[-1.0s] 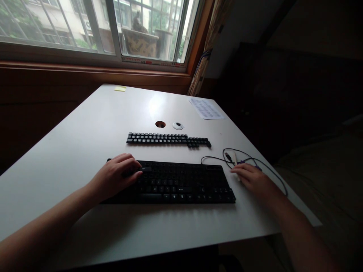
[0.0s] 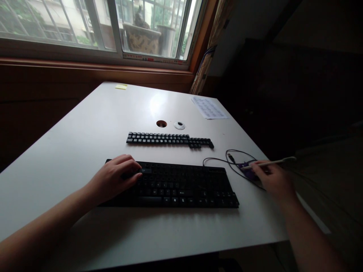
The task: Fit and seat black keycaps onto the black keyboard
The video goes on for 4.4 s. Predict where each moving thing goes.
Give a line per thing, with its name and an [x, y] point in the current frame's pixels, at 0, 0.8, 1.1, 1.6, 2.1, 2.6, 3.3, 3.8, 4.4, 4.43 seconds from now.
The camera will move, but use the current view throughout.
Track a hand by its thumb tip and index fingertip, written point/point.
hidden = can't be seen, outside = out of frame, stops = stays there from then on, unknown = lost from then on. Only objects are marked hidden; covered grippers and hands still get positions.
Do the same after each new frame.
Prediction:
beige toothbrush: [269, 163] [284, 171] [219, 171] [205, 154] [191, 152] [193, 155] [198, 152] [194, 156] [183, 156] [183, 156]
purple cloth: [248, 171] [238, 161] [184, 166] [182, 171] [178, 169] [177, 169] [182, 173] [178, 170] hidden hidden
right hand: [253, 165]/[253, 164] [240, 165]/[241, 165] [191, 173]/[192, 174] [186, 162]/[190, 168] [177, 165]/[182, 171] [178, 166]/[183, 173] [182, 161]/[187, 169] [177, 165]/[181, 171] [170, 169]/[176, 174] [170, 169]/[176, 174]

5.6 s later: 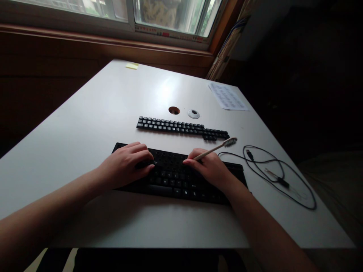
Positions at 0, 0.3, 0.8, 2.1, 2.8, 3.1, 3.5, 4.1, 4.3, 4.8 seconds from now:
beige toothbrush: [212, 150] [213, 152] [219, 143] [222, 144] [230, 151] [226, 154] [222, 155] stops
purple cloth: hidden hidden [196, 166] [207, 165] [205, 166] [202, 168] [199, 168] stops
right hand: [184, 161]/[190, 165] [186, 165]/[189, 168] [191, 154]/[194, 160] [202, 158]/[206, 164] [205, 157]/[205, 159] [198, 160]/[199, 161] [196, 160]/[196, 161] stops

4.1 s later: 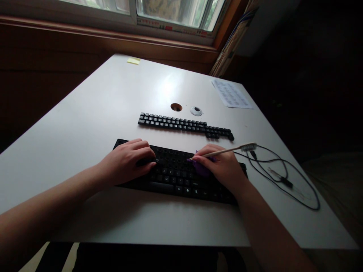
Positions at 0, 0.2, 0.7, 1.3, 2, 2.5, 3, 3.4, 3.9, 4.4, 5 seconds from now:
beige toothbrush: [222, 152] [221, 152] [224, 151] [219, 152] [219, 149] [220, 148] [236, 147] [235, 151] [226, 151] [226, 150] [233, 150]
purple cloth: [200, 166] [200, 167] [201, 166] [200, 167] [198, 165] [201, 166] [213, 166] [210, 167] [203, 168] [203, 168] [207, 169]
right hand: [195, 158]/[196, 159] [193, 158]/[194, 161] [196, 157]/[196, 160] [192, 159]/[193, 161] [192, 156]/[193, 158] [195, 155]/[196, 158] [210, 156]/[211, 159] [207, 159]/[207, 162] [198, 153]/[199, 157] [198, 151]/[200, 156] [204, 154]/[205, 157]

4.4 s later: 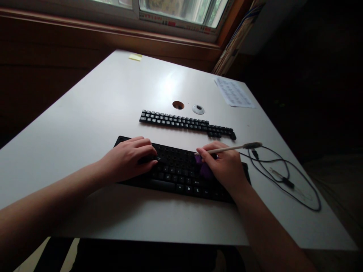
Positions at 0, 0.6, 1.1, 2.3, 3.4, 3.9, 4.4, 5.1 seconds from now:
beige toothbrush: [229, 149] [235, 149] [235, 150] [235, 144] [234, 142] [253, 137] [245, 180] [296, 162]
purple cloth: [205, 167] [209, 168] [208, 167] [209, 166] [211, 169] [218, 168] [214, 169] [248, 149]
right hand: [200, 150]/[202, 155] [206, 153]/[207, 156] [205, 151]/[207, 156] [207, 150]/[208, 153] [208, 151]/[209, 155] [231, 148]/[233, 153] [214, 166]/[210, 163] [273, 143]/[277, 140]

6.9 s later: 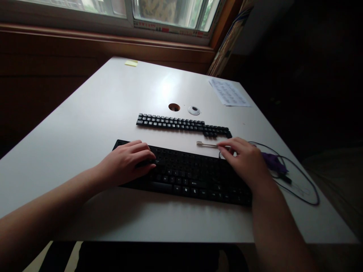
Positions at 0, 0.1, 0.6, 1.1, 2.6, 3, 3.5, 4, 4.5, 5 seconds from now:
wide black keycap: [157, 162] [158, 163] [167, 172] [208, 156] [200, 175] [199, 176] [196, 177] stops
left hand: [153, 165]/[154, 161] [154, 166]/[155, 162] [160, 179]/[162, 172] [160, 175]/[163, 170] [159, 175]/[163, 173] stops
right hand: [222, 149]/[218, 147] [212, 152]/[207, 151] [176, 180]/[169, 172] [217, 164]/[214, 158] [208, 180]/[203, 176] [210, 182]/[202, 177] [207, 190]/[197, 177] [200, 198]/[195, 180] [203, 199]/[202, 181] [202, 199]/[199, 182]

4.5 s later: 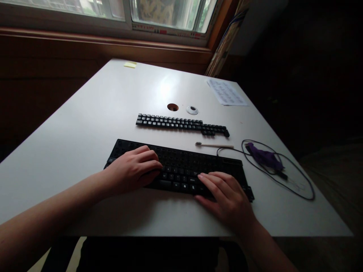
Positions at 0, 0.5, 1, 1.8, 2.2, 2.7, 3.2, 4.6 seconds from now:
left hand: [158, 172]/[162, 170] [158, 172]/[163, 170] [159, 182]/[165, 169] [156, 185]/[166, 171] stops
right hand: [201, 195]/[199, 177] [201, 195]/[197, 178] [202, 194]/[198, 181] [211, 190]/[201, 182] [209, 190]/[201, 183] [224, 148]/[217, 141] [212, 141]/[205, 133] [204, 139]/[200, 138]

